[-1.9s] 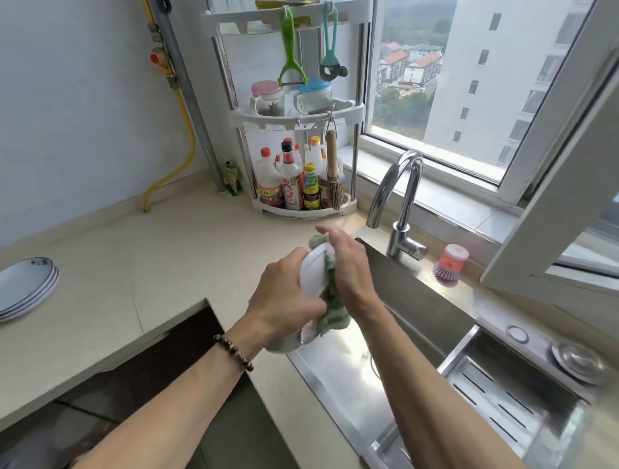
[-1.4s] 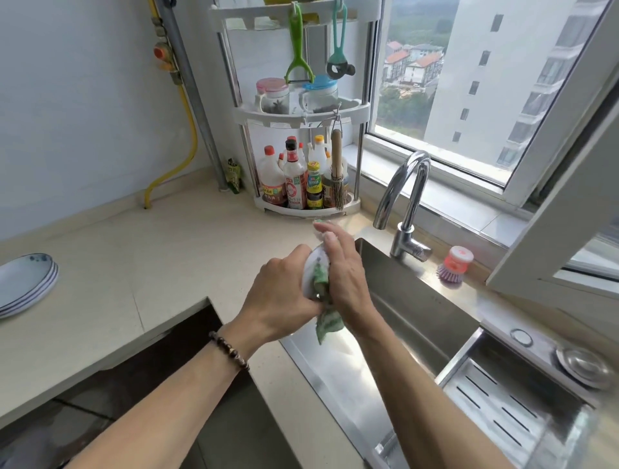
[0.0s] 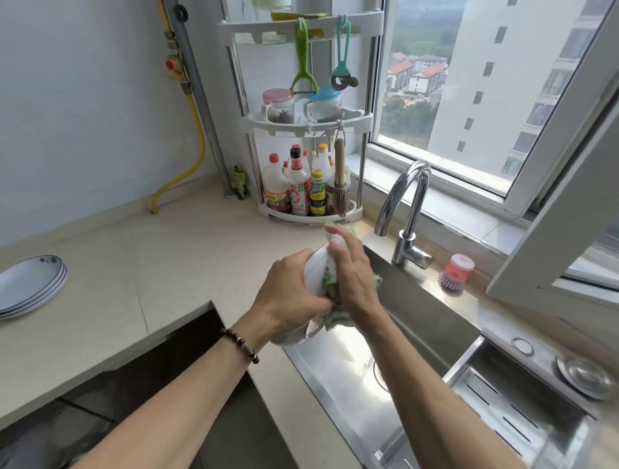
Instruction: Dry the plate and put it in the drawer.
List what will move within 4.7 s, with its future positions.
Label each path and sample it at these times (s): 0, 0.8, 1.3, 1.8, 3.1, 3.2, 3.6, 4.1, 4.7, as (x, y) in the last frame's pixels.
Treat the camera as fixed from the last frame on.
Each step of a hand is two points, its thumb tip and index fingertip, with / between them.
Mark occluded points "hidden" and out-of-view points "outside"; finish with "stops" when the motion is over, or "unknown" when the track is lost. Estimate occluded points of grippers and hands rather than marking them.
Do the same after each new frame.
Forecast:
white plate with red flowers: (308, 293) (329, 275) (300, 301) (300, 290) (304, 302) (300, 300) (293, 295) (314, 280) (297, 295)
green and white cloth: (339, 285) (357, 294) (340, 251) (329, 291) (340, 294) (326, 299) (328, 280) (349, 292) (332, 286)
left hand: (334, 300)/(325, 270) (339, 295)/(329, 254) (325, 295)/(322, 267) (317, 298)/(311, 264) (325, 306)/(317, 272) (322, 300)/(311, 271) (315, 293)/(304, 269) (325, 290)/(315, 248) (318, 296)/(315, 261)
right hand: (331, 237)/(318, 230) (359, 240)/(351, 249) (304, 244)/(292, 243) (331, 224)/(309, 222) (336, 238)/(316, 243) (326, 243)/(312, 235) (316, 241)/(307, 223) (351, 240)/(343, 247) (329, 222)/(308, 224)

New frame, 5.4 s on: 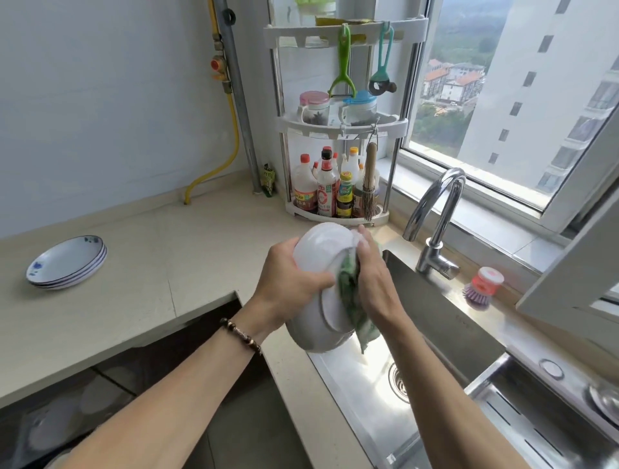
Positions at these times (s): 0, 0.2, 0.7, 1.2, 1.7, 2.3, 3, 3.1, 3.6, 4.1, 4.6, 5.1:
white plate with red flowers: (325, 287) (317, 279) (315, 286) (298, 259) (288, 243) (307, 254) (306, 283) (298, 289) (253, 308) (99, 386) outside outside
green and white cloth: (353, 290) (359, 264) (356, 272) (324, 272) (323, 260) (341, 271) (334, 250) (343, 256) (288, 284) (147, 386) outside outside
left hand: (336, 277)/(329, 249) (324, 266)/(316, 244) (317, 270)/(311, 252) (302, 246)/(283, 236) (292, 238)/(274, 230) (309, 254)/(293, 229) (327, 278)/(324, 245) (318, 276)/(318, 250) (284, 305)/(277, 281) (86, 420)/(94, 396) outside outside
right hand: (360, 232)/(348, 222) (334, 259)/(340, 224) (333, 281)/(320, 236) (325, 269)/(316, 241) (301, 265)/(307, 237) (348, 229)/(343, 221) (321, 234)/(312, 213) (305, 239)/(291, 221) (268, 250)/(256, 231) (112, 324)/(143, 302) (69, 449)/(55, 450) outside

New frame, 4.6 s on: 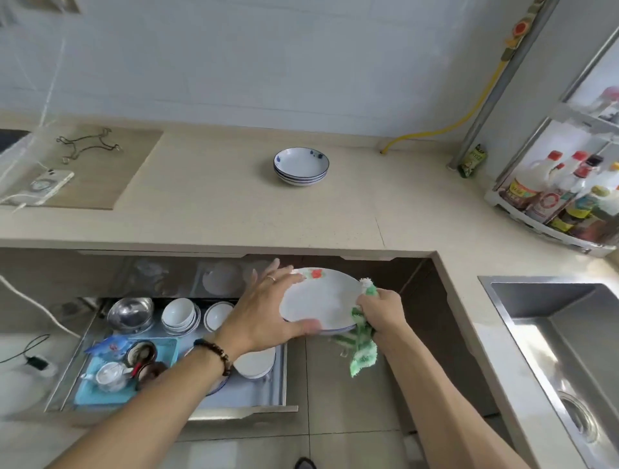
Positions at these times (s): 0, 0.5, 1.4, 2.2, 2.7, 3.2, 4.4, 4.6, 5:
white plate with red flowers: (322, 301) (238, 321) (189, 371) (200, 371) (199, 369) (191, 366) hidden hidden hidden
green and white cloth: (362, 334) (285, 340) (211, 395) (217, 401) (216, 395) (201, 379) (317, 218) (329, 206) (335, 189)
left hand: (324, 325)/(303, 278) (206, 338)/(209, 318) (161, 381)/(168, 373) (175, 381)/(176, 371) (177, 386)/(173, 366) (189, 369)/(194, 349) (275, 198)/(273, 198) (280, 181)/(277, 179) (287, 172)/(278, 173)
right hand: (362, 310)/(359, 306) (278, 323)/(279, 324) (215, 378)/(226, 377) (222, 382)/(232, 382) (222, 377)/(226, 378) (200, 376)/(201, 369) (324, 199)/(320, 185) (334, 187)/(326, 189) (315, 167)/(322, 176)

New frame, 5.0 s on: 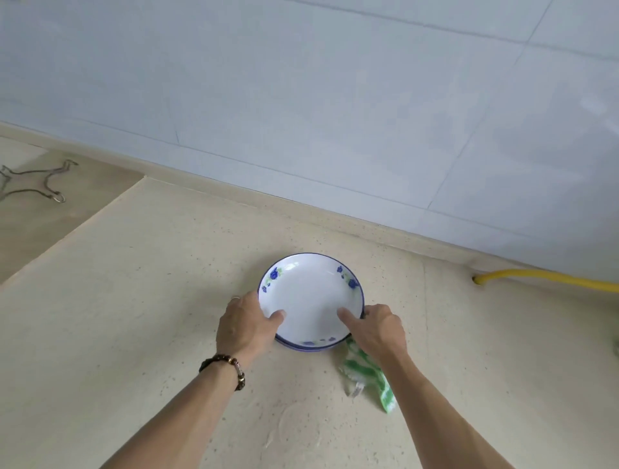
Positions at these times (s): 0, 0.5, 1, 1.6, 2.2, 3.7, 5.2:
white plate with blue flowers: (310, 299) (316, 297) (369, 352) outside hidden hidden hidden
green and white cloth: (368, 372) (367, 362) (410, 447) hidden hidden hidden hidden
left hand: (281, 312)/(266, 308) (269, 319)/(268, 314) (303, 374)/(298, 356) outside unknown
right hand: (340, 308)/(352, 327) (352, 310)/(355, 316) (424, 388)/(417, 392) unknown

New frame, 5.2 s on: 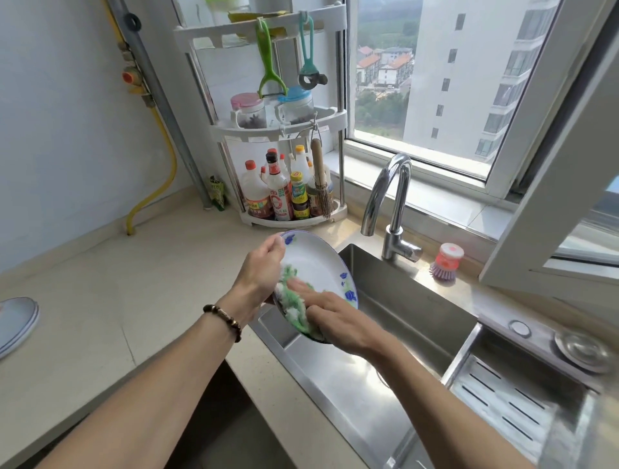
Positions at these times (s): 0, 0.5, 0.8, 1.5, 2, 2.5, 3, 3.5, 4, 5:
white plate with blue flowers: (313, 284) (305, 274) (301, 278) (299, 279) (297, 282) (299, 268) (292, 277) (293, 286) (285, 285) (295, 284)
green and white cloth: (295, 305) (322, 306) (321, 304) (325, 315) (326, 321) (323, 316) (321, 317) (314, 323) (316, 312) (307, 310)
left hand: (281, 235)/(290, 232) (265, 233)/(273, 225) (257, 239)/(273, 247) (260, 236)/(277, 252) (252, 238)/(267, 252) (281, 266)/(276, 256) (248, 254)/(264, 251) (251, 255)/(269, 258) (249, 258)/(262, 265) (260, 249)/(274, 245)
right hand: (306, 309)/(279, 283) (292, 337)/(277, 289) (303, 334)/(278, 294) (331, 334)/(297, 300) (314, 346)/(296, 314) (314, 320)/(300, 307) (331, 330)/(300, 287) (296, 365)/(289, 300) (328, 337)/(306, 309) (308, 327)/(295, 300)

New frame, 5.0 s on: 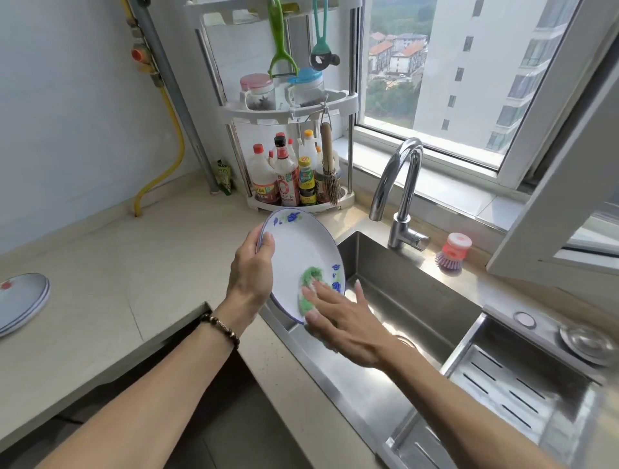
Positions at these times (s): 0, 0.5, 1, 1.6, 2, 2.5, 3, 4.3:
white plate with blue flowers: (301, 266) (302, 276) (297, 268) (298, 268) (308, 290) (306, 270) (314, 281) (290, 290)
green and white cloth: (312, 292) (333, 293) (321, 305) (310, 323) (331, 276) (342, 302) (363, 275) (318, 283)
left hand: (267, 230)/(281, 227) (257, 242)/(277, 243) (253, 234)/(272, 235) (254, 249)/(263, 238) (262, 254)/(283, 249) (259, 238)/(275, 248) (299, 303)/(306, 272) (315, 286)/(300, 258)
right hand: (313, 307)/(300, 283) (326, 301)/(315, 273) (293, 351)/(290, 286) (292, 343)/(293, 292) (327, 284)/(317, 251) (344, 319)/(329, 304) (362, 269)/(355, 242) (317, 228)/(296, 229)

